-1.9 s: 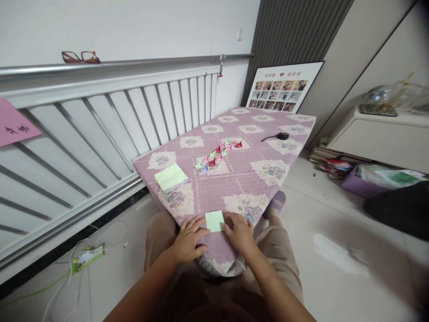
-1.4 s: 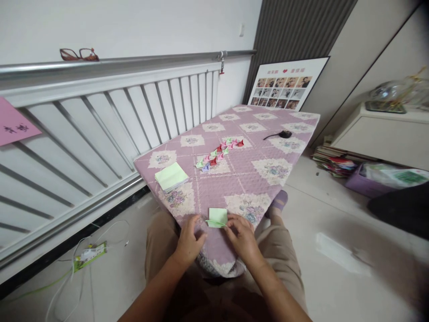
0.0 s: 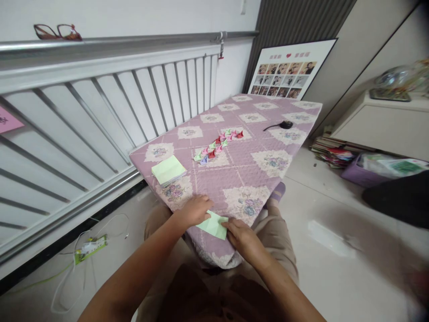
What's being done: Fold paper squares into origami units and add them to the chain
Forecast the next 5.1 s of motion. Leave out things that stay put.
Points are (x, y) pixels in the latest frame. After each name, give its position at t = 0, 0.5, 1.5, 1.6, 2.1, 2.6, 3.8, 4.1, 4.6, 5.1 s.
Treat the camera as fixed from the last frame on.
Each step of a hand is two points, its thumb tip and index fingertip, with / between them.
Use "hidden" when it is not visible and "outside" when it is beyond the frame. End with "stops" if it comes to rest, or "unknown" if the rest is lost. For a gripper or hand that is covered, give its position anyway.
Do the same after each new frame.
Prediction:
light green folded paper sheet: (214, 224) (206, 216) (203, 214) (203, 215) (205, 215) (203, 215) (201, 215) (201, 215) (201, 214) (205, 212)
left hand: (208, 215)/(213, 210) (207, 228)/(207, 230) (205, 224)/(201, 229) (205, 224)/(201, 228) (206, 227)/(212, 222) (205, 247)/(208, 224) (192, 223)/(194, 220) (192, 221)/(193, 220) (194, 221)/(195, 219) (184, 198)/(189, 190)
right hand: (228, 229)/(219, 225) (224, 226)/(219, 224) (219, 216)/(223, 219) (219, 216)/(224, 220) (224, 211)/(223, 206) (212, 245)/(211, 220) (207, 228)/(204, 222) (206, 226)/(205, 221) (205, 225)/(205, 222) (214, 212)/(213, 217)

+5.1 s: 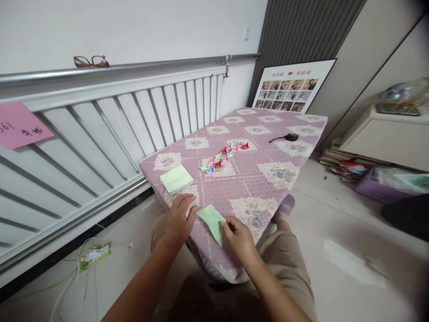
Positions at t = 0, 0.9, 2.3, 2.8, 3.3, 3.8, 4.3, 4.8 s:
light green folded paper sheet: (212, 222) (223, 223) (217, 227) stops
left hand: (193, 206)/(197, 198) (218, 220)/(215, 217) (214, 236)/(213, 240) (214, 235)/(212, 239) (214, 235)/(212, 239) (213, 236)/(214, 237) (211, 249)/(216, 239) (212, 249)/(215, 240)
right hand: (221, 221)/(221, 226) (241, 232)/(244, 227) (229, 228)/(233, 234) (228, 226)/(234, 233) (228, 226)/(233, 232) (228, 227)/(234, 232) (229, 226)/(235, 226) (219, 247)/(212, 232)

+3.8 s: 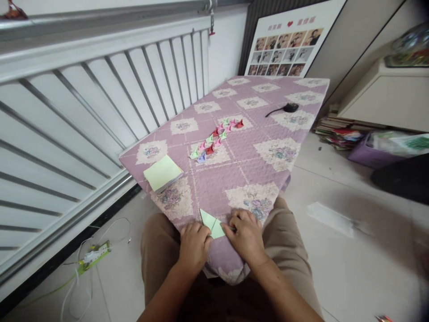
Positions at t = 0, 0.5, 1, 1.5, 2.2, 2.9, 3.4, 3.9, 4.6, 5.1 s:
light green folded paper sheet: (212, 225) (212, 226) (212, 225) (213, 226) (212, 225) (211, 238) (212, 245) (214, 250) (216, 259) (216, 262)
left hand: (209, 236)/(211, 236) (208, 250)/(213, 238) (209, 251)/(212, 239) (207, 252)/(212, 240) (208, 237)/(199, 214) (213, 242)/(215, 241) (217, 247)/(219, 247) (217, 251)/(221, 251) (227, 261)/(230, 260) (228, 267)/(232, 263)
right hand: (225, 223)/(232, 229) (226, 222)/(233, 221) (216, 250)/(207, 234) (226, 236)/(222, 221) (223, 227)/(225, 227) (228, 239)/(230, 245) (233, 248)/(229, 245) (236, 264)/(234, 266) (238, 271)/(228, 264) (238, 277)/(231, 270)

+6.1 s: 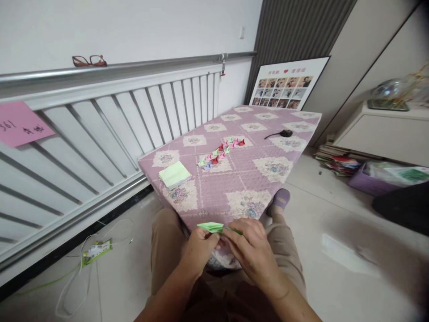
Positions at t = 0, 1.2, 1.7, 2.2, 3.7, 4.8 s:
light green folded paper sheet: (214, 228) (216, 229) (215, 229) (215, 229) (216, 230) (223, 235)
right hand: (229, 237)/(223, 232) (230, 236)/(224, 231) (229, 236)/(223, 230) (229, 237)/(223, 232) (230, 238)/(224, 233) (230, 238)/(230, 240)

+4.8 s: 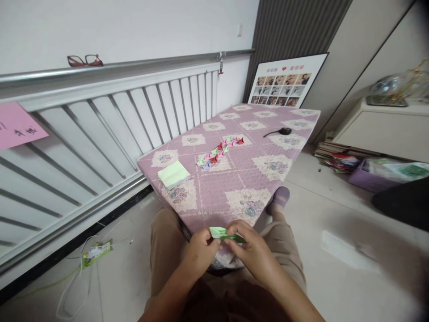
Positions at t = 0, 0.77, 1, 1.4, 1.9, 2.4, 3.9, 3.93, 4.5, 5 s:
light green folded paper sheet: (222, 234) (222, 227) (221, 225) (219, 227) (218, 231) (221, 232) (229, 239) (228, 239) (236, 257) (235, 257)
right hand: (230, 238)/(230, 239) (229, 235)/(229, 240) (224, 227)/(224, 233) (219, 224)/(216, 225) (226, 231)/(213, 228) (221, 228)/(219, 231) (231, 239)/(235, 246) (232, 238)/(234, 246) (238, 260)/(240, 259) (242, 262)/(243, 262)

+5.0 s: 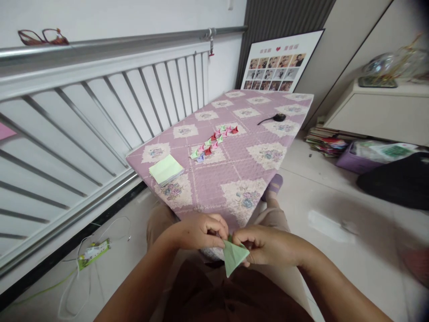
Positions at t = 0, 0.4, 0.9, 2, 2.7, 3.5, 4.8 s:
light green folded paper sheet: (234, 257) (234, 258) (233, 236) (232, 227) (231, 228) (221, 211) (224, 208)
left hand: (227, 247)/(227, 247) (226, 247)/(226, 249) (218, 240)/(216, 242) (232, 240)/(233, 232) (227, 240)/(225, 246) (223, 235)/(225, 220) (223, 215)/(223, 215)
right hand: (241, 262)/(242, 262) (238, 276)/(239, 269) (236, 251)/(237, 251) (236, 222)/(238, 229) (236, 212)/(237, 220) (222, 199)/(221, 201) (230, 212)/(227, 200)

